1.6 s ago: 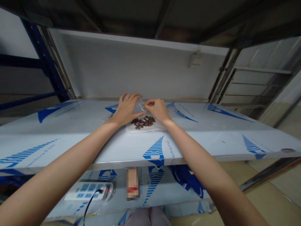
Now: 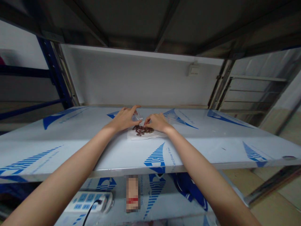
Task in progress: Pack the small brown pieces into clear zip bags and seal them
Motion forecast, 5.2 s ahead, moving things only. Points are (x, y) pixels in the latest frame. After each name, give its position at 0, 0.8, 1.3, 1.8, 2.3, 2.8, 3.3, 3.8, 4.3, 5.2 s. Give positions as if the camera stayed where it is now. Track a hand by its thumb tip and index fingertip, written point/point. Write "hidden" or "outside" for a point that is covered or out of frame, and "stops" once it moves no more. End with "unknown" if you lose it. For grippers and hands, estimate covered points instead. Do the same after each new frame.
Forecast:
right hand: (143, 125)/(145, 125) (144, 115)/(142, 115) (149, 126)/(148, 126) (149, 125)/(148, 126) (146, 111)/(145, 112) (149, 123)/(149, 124) (149, 111)/(147, 111) (152, 125)/(151, 125) (150, 124)/(149, 125) (146, 119)/(146, 118)

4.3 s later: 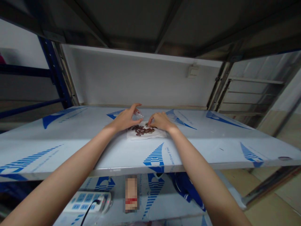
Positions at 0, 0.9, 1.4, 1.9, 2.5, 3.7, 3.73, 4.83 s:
left hand: (143, 120)/(141, 106) (144, 122)/(142, 107) (143, 119)/(141, 103) (144, 121)/(142, 105) (144, 119)/(142, 104) (139, 104)/(138, 106) (139, 105)/(139, 107) unknown
right hand: (149, 125)/(149, 125) (146, 119)/(146, 119) (150, 124)/(147, 123) (147, 117)/(147, 117) (142, 110)/(141, 117) (148, 105)/(146, 106) (147, 105)/(146, 107) (155, 116)/(155, 113)

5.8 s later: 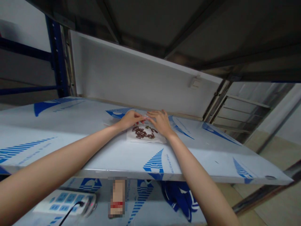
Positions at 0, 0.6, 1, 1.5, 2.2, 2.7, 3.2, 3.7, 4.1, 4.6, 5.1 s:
clear zip bag: (145, 121) (142, 121) (143, 121) (144, 112) (140, 116) (141, 116) (142, 116) (136, 113) (141, 117) (138, 114) (137, 115)
left hand: (146, 118)/(144, 123) (146, 115)/(143, 119) (146, 114)/(143, 120) (148, 118)/(145, 105) (144, 119)/(144, 106) (145, 120)/(145, 104) (146, 121)/(146, 104) (141, 118)/(141, 103) (144, 123)/(145, 105) (142, 118)/(142, 102) (141, 119)/(142, 104)
right hand: (147, 118)/(145, 115) (142, 118)/(140, 119) (144, 117)/(141, 119) (149, 114)/(147, 115) (144, 127)/(140, 126) (147, 117)/(146, 117) (149, 113)/(147, 112) (143, 127)/(143, 128) (146, 115)/(146, 115) (145, 121)/(143, 120) (144, 124)/(144, 123)

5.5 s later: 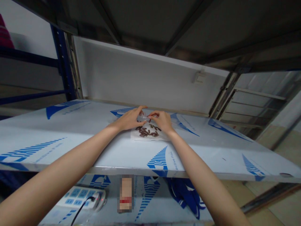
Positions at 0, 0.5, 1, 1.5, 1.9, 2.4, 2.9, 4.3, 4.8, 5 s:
clear zip bag: (142, 117) (144, 117) (141, 115) (142, 116) (139, 112) (143, 115) (143, 115) (147, 120) stops
left hand: (146, 122)/(148, 108) (147, 121)/(148, 106) (145, 119)/(145, 105) (146, 121)/(147, 105) (143, 115)/(141, 100) (147, 121)/(147, 105) (147, 120)/(146, 104) (144, 109)/(143, 111) (147, 111)/(145, 114) (146, 110)/(146, 113)
right hand: (149, 116)/(148, 116) (148, 113)/(146, 112) (149, 125)/(149, 126) (151, 111)/(149, 112) (146, 128)/(145, 128) (146, 113)/(145, 114) (144, 115)/(144, 115) (151, 112)/(153, 109) (149, 112)/(152, 108) (149, 110)/(149, 113)

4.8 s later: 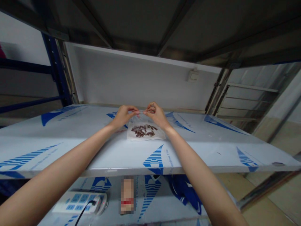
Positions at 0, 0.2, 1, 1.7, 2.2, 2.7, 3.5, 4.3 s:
clear zip bag: (142, 120) (142, 121) (115, 128) (105, 123) stops
clear zip bag: hidden hidden (162, 124) (142, 119) (135, 114) (139, 121) (141, 119) (141, 118)
left hand: (141, 111)/(140, 115) (140, 110)/(140, 114) (119, 116)/(117, 121) (142, 116)/(142, 119) (134, 106)/(133, 110) (141, 115)/(140, 119) (144, 115)/(141, 119) (142, 113)/(141, 118)
right hand: (144, 112)/(147, 108) (143, 111)/(144, 113) (161, 123)/(160, 123) (144, 115)/(141, 116) (160, 117)/(159, 116) (139, 120)/(138, 120) (141, 117)/(141, 118) (140, 117)/(141, 114)

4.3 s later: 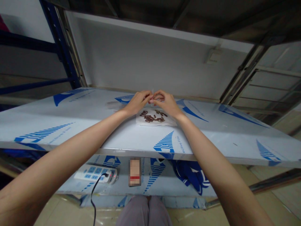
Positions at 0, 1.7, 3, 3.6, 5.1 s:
clear zip bag: (151, 102) (152, 102) (142, 100) (142, 107) (143, 108)
left hand: (153, 96)/(151, 102) (151, 101)/(149, 105) (149, 100)/(144, 97) (147, 108)/(144, 108) (148, 110)/(144, 109)
right hand: (150, 101)/(151, 98) (152, 101)/(150, 106) (148, 109)/(147, 108) (149, 112)/(150, 111) (149, 104)/(149, 104)

